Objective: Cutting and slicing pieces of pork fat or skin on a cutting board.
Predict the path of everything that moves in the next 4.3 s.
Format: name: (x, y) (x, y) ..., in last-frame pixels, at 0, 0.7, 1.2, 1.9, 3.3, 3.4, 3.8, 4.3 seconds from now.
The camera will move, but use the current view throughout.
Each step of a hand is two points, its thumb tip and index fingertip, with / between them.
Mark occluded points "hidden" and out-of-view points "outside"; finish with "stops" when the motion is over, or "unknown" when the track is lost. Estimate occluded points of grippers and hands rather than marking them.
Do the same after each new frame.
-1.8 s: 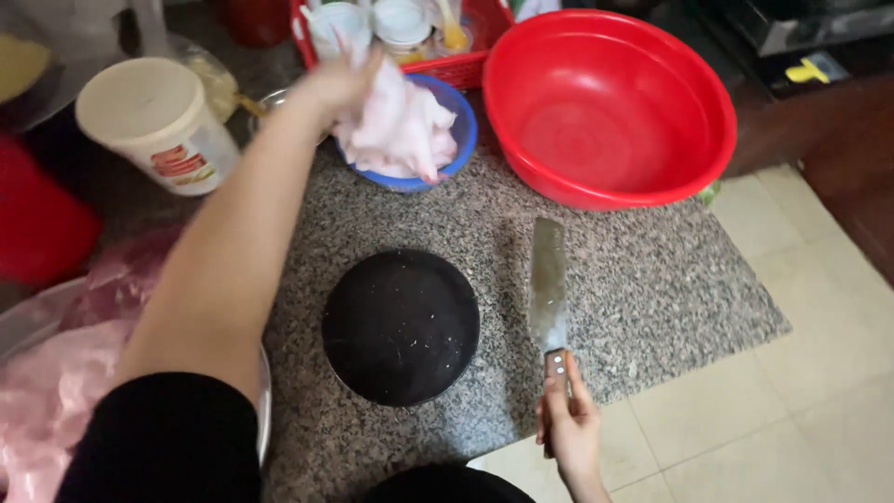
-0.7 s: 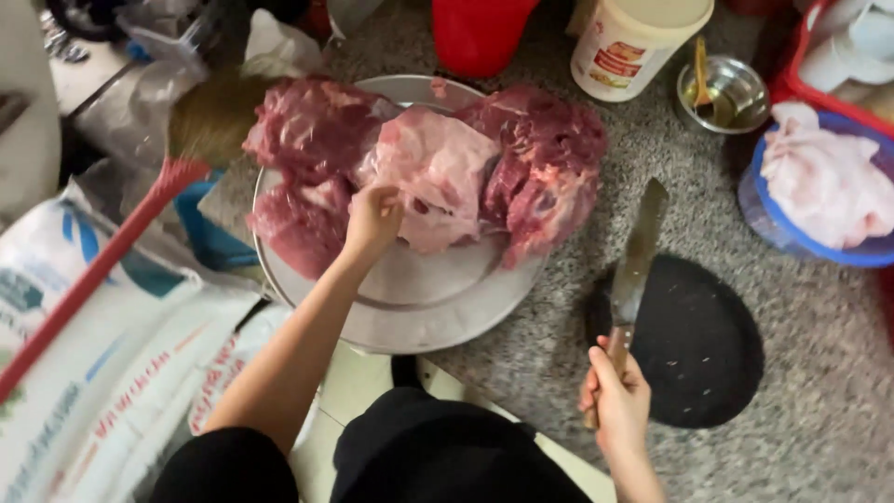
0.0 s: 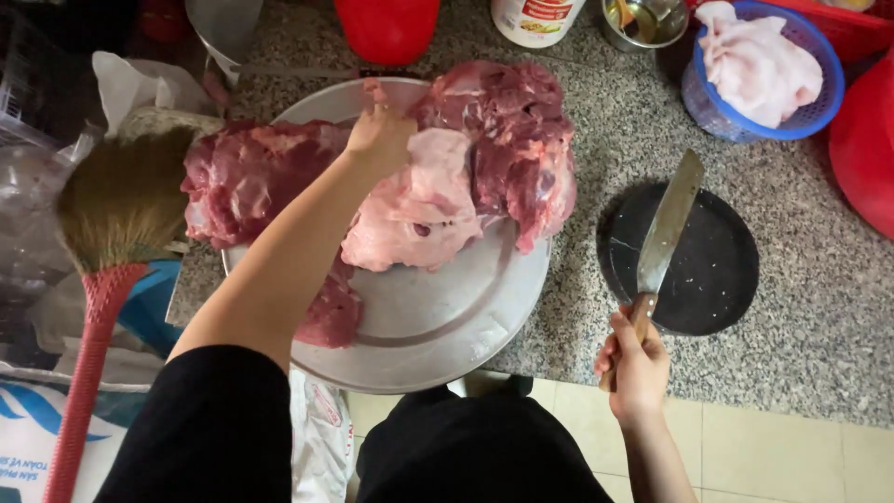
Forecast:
wooden-handled kitchen knife: (652, 265) (676, 279) (839, 363) (794, 379) (734, 349) (737, 352) (745, 365) (748, 374)
flat pink slab of pork fat: (416, 203) (426, 227) (793, 242) (688, 250) (649, 220) (656, 222) (635, 211) (609, 218)
left hand: (402, 150)/(402, 137) (468, 188)/(469, 175) (813, 154)/(803, 130) (614, 263)/(626, 257) (597, 178)/(589, 168) (602, 181)/(606, 155) (709, 256)/(725, 223) (685, 202)/(679, 194)
right hand: (620, 319)/(619, 312) (635, 321)/(633, 321) (776, 406)/(772, 394) (748, 418)/(743, 412) (699, 395)/(699, 390) (701, 395)/(702, 390) (706, 404)/(705, 400) (707, 409)/(704, 404)

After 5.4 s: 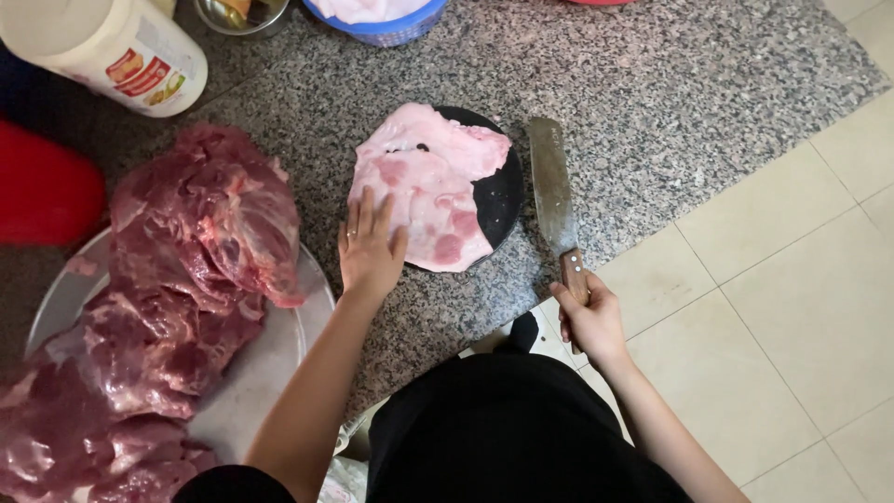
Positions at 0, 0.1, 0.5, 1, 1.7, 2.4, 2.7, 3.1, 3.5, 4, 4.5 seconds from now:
wooden-handled kitchen knife: (559, 226) (558, 226) (562, 232) (558, 233) (555, 238) (475, 317) (496, 294) (472, 204) (426, 190) (576, 193) (568, 195)
flat pink slab of pork fat: (426, 184) (426, 184) (426, 186) (422, 191) (442, 177) (431, 182) (425, 173) (391, 100) (301, 89) (429, 172) (437, 166)
left hand: (403, 227)/(390, 194) (401, 230)/(386, 197) (376, 229)/(356, 228) (358, 208)/(358, 241) (435, 201)/(433, 203) (352, 187)/(356, 194) (342, 176)/(347, 182) (290, 119)/(301, 121) (258, 101)/(265, 104) (537, 241)/(542, 234) (421, 181)/(426, 175)
right hand: (556, 288)/(561, 284) (557, 288)/(561, 285) (560, 292)/(565, 287) (555, 293)/(561, 285) (552, 295)/(558, 295) (531, 355)/(516, 333) (529, 337)/(520, 318) (501, 253)/(489, 231) (470, 241)/(450, 214) (591, 239)/(595, 273) (583, 250)/(588, 236)

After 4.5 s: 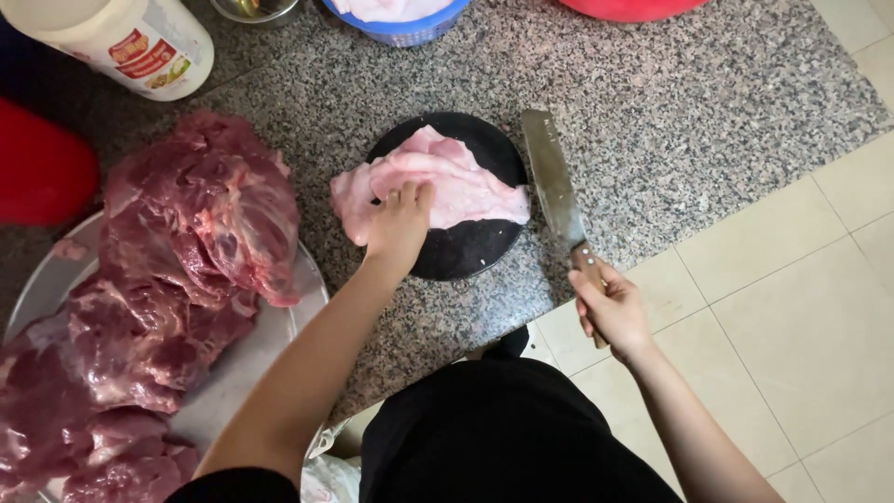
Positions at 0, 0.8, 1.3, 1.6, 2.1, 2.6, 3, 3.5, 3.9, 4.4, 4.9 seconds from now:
wooden-handled kitchen knife: (563, 218) (560, 222) (575, 272) (556, 311) (532, 284) (519, 265) (575, 288) (623, 270) (547, 231) (540, 242) (538, 244)
flat pink slab of pork fat: (433, 182) (426, 202) (433, 211) (438, 201) (419, 205) (425, 210) (461, 206) (452, 206) (439, 202) stops
left hand: (415, 194)/(421, 188) (425, 240)/(426, 237) (442, 171)/(427, 157) (437, 148)/(416, 141) (406, 162)/(387, 165) (426, 164)/(411, 159) (491, 152)/(479, 121) (381, 200)/(365, 180) (356, 192)/(346, 185) (324, 172)/(329, 183) (315, 187)/(308, 172)
right hand: (574, 275)/(580, 260) (564, 278)/(574, 264) (601, 322)/(604, 309) (599, 359)/(591, 344) (573, 320)/(566, 307) (557, 307)/(545, 297) (597, 343)/(589, 329) (631, 318)/(612, 319) (559, 282)/(558, 268) (551, 289)/(553, 279) (548, 291)/(548, 281)

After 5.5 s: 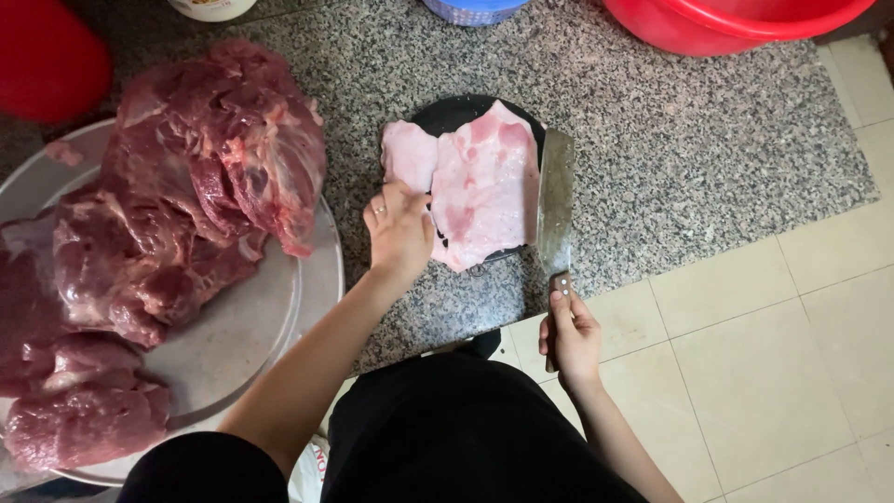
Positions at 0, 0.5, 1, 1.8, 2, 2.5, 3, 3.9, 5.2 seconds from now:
wooden-handled kitchen knife: (556, 245) (565, 253) (541, 257) (481, 285) (477, 275) (463, 245) (477, 261) (481, 282) (478, 273)
flat pink slab of pork fat: (475, 184) (475, 184) (475, 184) (502, 177) (499, 172) (503, 167) (501, 171) (504, 175) (508, 179)
left hand: (427, 218)/(430, 205) (453, 242)/(453, 221) (448, 273)/(450, 254) (428, 224)/(421, 227) (432, 219)/(428, 222) (426, 210)/(426, 213) (420, 201)/(426, 208) (408, 196)/(415, 199) (390, 213)/(397, 221)
right hand: (559, 294)/(557, 284) (567, 305)/(563, 293) (558, 318)/(557, 298) (507, 377)/(507, 334) (500, 363)/(495, 324) (483, 325)/(483, 286) (507, 357)/(503, 319) (498, 360)/(499, 321) (485, 352)/(492, 313)

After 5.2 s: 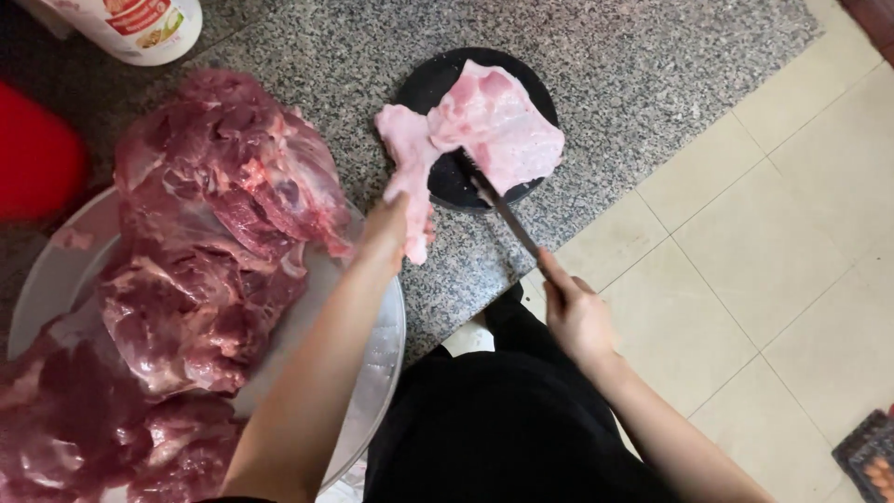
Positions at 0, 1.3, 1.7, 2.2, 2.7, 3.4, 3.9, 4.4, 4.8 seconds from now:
wooden-handled kitchen knife: (511, 221) (443, 155) (441, 136) (490, 190) (584, 142) (657, 132) (651, 117) (635, 137) (602, 134)
flat pink slab of pork fat: (496, 129) (498, 127) (498, 127) (498, 127) (498, 127) (468, 171) (522, 118) (489, 150) (489, 150)
narrow strip of pork fat: (409, 168) (408, 161) (412, 162) (399, 239) (325, 332) stops
left hand: (402, 197)/(406, 204) (412, 149)/(391, 151) (404, 152)/(389, 150) (389, 226)/(379, 209) (434, 264)/(434, 243) (492, 125)/(450, 125) (539, 68)/(512, 78) (554, 227)/(548, 223) (513, 139)/(493, 107)
right hand: (546, 289)/(539, 252) (464, 221)/(460, 179) (464, 205)/(461, 159) (517, 266)/(516, 216) (589, 207)/(610, 175) (669, 183)/(665, 166) (657, 166)/(652, 152) (644, 184)/(641, 170) (617, 194)/(615, 170)

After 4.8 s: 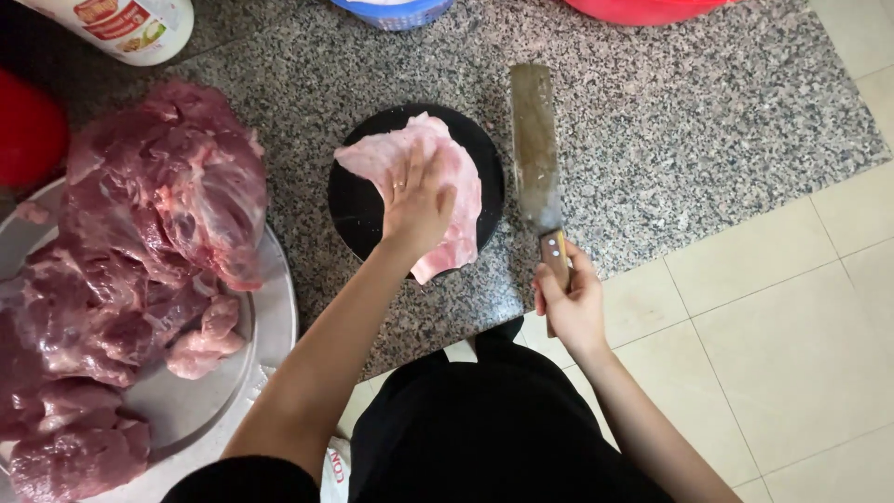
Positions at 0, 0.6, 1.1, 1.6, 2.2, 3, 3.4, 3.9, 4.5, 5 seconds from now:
wooden-handled kitchen knife: (541, 198) (547, 223) (542, 211) (534, 211) (509, 221) (459, 139) (481, 165) (505, 237) (477, 189) (480, 202)
left hand: (450, 187)/(440, 151) (448, 186)/(438, 152) (455, 190)/(454, 158) (463, 180)/(448, 157) (458, 177)/(432, 131) (461, 180)/(430, 137) (460, 178)/(428, 135) (450, 172)/(417, 133) (461, 219)/(448, 173) (461, 210)/(443, 167)
right hand: (544, 267)/(552, 240) (552, 283)/(559, 261) (552, 272)/(558, 248) (552, 271)/(558, 236) (538, 277)/(539, 240) (489, 195)/(487, 162) (513, 221)/(512, 189) (532, 293)/(531, 261) (498, 244)/(502, 212) (506, 256)/(502, 226)

